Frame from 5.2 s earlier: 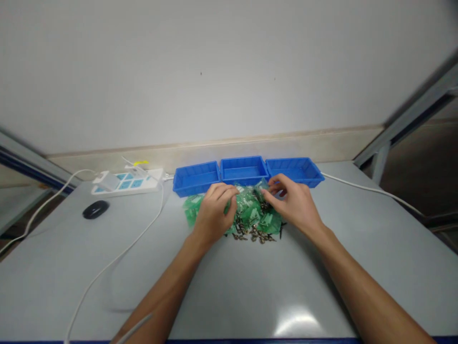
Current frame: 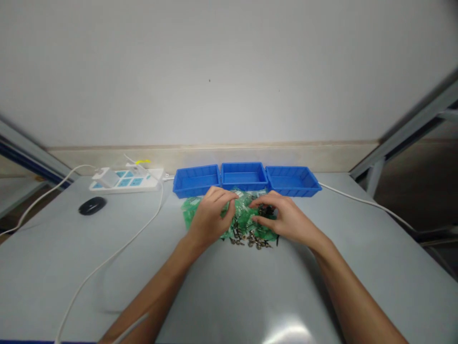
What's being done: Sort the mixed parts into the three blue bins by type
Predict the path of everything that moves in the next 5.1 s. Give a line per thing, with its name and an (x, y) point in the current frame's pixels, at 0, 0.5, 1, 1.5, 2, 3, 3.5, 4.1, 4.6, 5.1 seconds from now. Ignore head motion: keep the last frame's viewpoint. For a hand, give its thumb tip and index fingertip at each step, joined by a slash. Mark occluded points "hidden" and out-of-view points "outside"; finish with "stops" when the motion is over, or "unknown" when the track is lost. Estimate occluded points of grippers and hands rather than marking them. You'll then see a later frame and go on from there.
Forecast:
green bag of small parts: (245, 208) (247, 203) (234, 190) (198, 185) (196, 183) hidden hidden hidden hidden hidden
green bag of small parts: hidden hidden hidden (237, 200) (235, 201) (203, 182) (201, 183) (201, 183) (201, 183) hidden
green bag of small parts: (266, 231) (266, 231) (266, 231) (266, 231) (266, 231) (266, 231) (266, 231) (260, 226) (252, 204) (200, 184)
left hand: (234, 201)/(241, 199) (243, 212)/(238, 200) (226, 193)/(219, 188) (210, 188)/(213, 186) (226, 197)/(229, 193) (200, 187)/(207, 177) (229, 204)/(238, 202) (238, 209)/(246, 207) (241, 209)/(243, 207) (203, 179)/(204, 178)
right hand: (255, 218)/(250, 210) (257, 200)/(261, 193) (261, 193)/(262, 188) (254, 203)/(237, 192) (254, 200)/(239, 198) (266, 218)/(268, 214) (271, 225)/(276, 215) (266, 223)/(266, 223) (267, 206)/(266, 189) (280, 209)/(263, 197)

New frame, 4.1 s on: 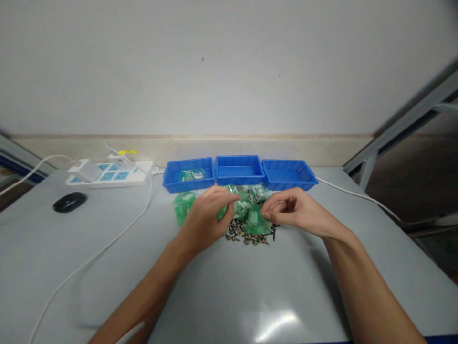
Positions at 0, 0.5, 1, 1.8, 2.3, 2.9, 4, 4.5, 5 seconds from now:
green bag of small parts: (257, 221) (250, 196) (192, 177) (183, 175) (183, 175) hidden hidden hidden hidden
pale clear bag of small parts: hidden hidden (255, 196) (249, 196) (228, 183) (190, 173) (190, 173) hidden hidden
green bag of small parts: hidden hidden hidden hidden hidden (246, 202) (249, 202) (197, 170) (191, 174)
left hand: (233, 203)/(242, 201) (237, 203)/(239, 201) (195, 172)/(196, 172) (238, 205)/(228, 200) (218, 189)/(224, 186) (217, 187)/(221, 184) (243, 212)/(244, 204) (205, 177)/(198, 163) (220, 203)/(222, 188)
right hand: (262, 218)/(262, 218) (265, 200)/(263, 182) (275, 203)/(258, 192) (259, 192)/(261, 186) (254, 191)/(254, 183) (242, 211)/(242, 190) (251, 198)/(250, 194) (255, 187)/(254, 188) (255, 188)/(253, 189)

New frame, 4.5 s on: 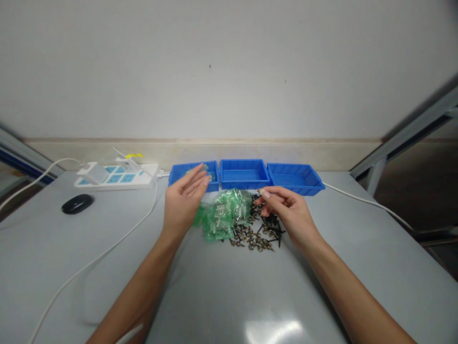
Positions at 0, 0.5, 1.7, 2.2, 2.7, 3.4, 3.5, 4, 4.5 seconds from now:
green bag of small parts: (224, 205) (219, 206) (197, 179) (192, 179) (192, 179) hidden hidden hidden hidden
green bag of small parts: hidden hidden (241, 213) (243, 206) (243, 203) (195, 177) (195, 176) (195, 176) hidden
left hand: (210, 181)/(203, 167) (225, 207)/(226, 192) (192, 186)/(202, 180) (223, 195)/(233, 190) (244, 207)/(238, 198) (206, 186)/(207, 179) (213, 190)/(216, 185) (230, 206)/(230, 188) (222, 190)/(224, 190)
right hand: (261, 192)/(259, 192) (261, 193)/(258, 193) (244, 224)/(242, 204) (248, 208)/(248, 196) (251, 205)/(260, 204) (253, 198)/(254, 200) (253, 199)/(255, 200) (249, 201)/(251, 200) (234, 214)/(238, 202)

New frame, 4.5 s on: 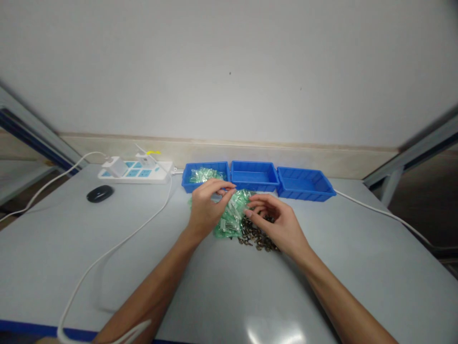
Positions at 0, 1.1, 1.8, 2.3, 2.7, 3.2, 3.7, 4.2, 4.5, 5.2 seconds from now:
green bag of small parts: (235, 204) (210, 176) (208, 176) hidden hidden hidden hidden hidden hidden hidden
green bag of small parts: hidden (236, 200) (251, 194) (211, 175) (212, 174) (212, 174) hidden hidden hidden hidden
green bag of small parts: hidden (234, 263) (234, 263) (234, 263) (232, 259) (245, 199) (215, 175) (212, 174) (212, 174) hidden
green bag of small parts: hidden hidden hidden hidden hidden hidden (245, 218) (247, 216) (246, 208) (221, 174)
left hand: (234, 189)/(235, 189) (210, 189)/(223, 183) (247, 203)/(245, 187) (207, 184)/(216, 181) (214, 187)/(223, 182) (242, 201)/(242, 194) (216, 179)/(220, 178) (225, 188)/(223, 181) (233, 190)/(235, 190) (215, 177)/(218, 176)
right hand: (245, 212)/(248, 202) (240, 199)/(242, 189) (258, 190)/(260, 187) (233, 226)/(245, 223) (233, 259)/(238, 244) (247, 207)/(246, 198) (244, 226)/(247, 209) (243, 232)/(241, 209) (246, 211)/(247, 199) (258, 189)/(260, 186)

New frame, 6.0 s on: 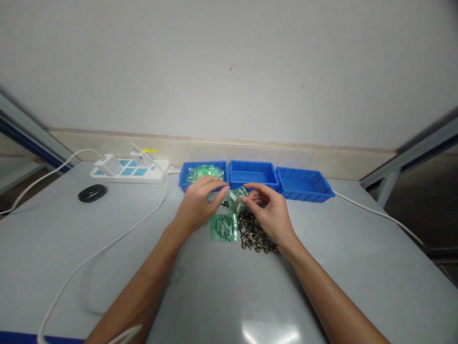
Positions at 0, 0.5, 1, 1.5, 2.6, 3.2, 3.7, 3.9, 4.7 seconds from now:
green bag of small parts: (237, 199) (254, 197) (206, 174) (209, 174) hidden hidden hidden hidden hidden
green bag of small parts: hidden hidden (241, 199) (245, 199) (217, 171) (206, 173) (206, 173) (206, 173) hidden
green bag of small parts: hidden hidden hidden hidden (239, 202) (238, 200) (244, 196) (248, 195) (205, 174)
left hand: (228, 188)/(230, 187) (251, 206)/(245, 197) (196, 177)/(199, 174) (221, 187)/(221, 190) (212, 170)/(216, 167) (229, 191)/(230, 186) (240, 203)/(238, 189) (244, 204)/(241, 192) (199, 178)/(196, 182)
right hand: (241, 196)/(243, 187) (260, 194)/(262, 179) (253, 197)/(252, 190) (249, 203)/(248, 188) (262, 188)/(262, 184) (234, 204)/(239, 188) (251, 196)/(255, 185) (254, 196)/(257, 185) (252, 195)/(254, 187)

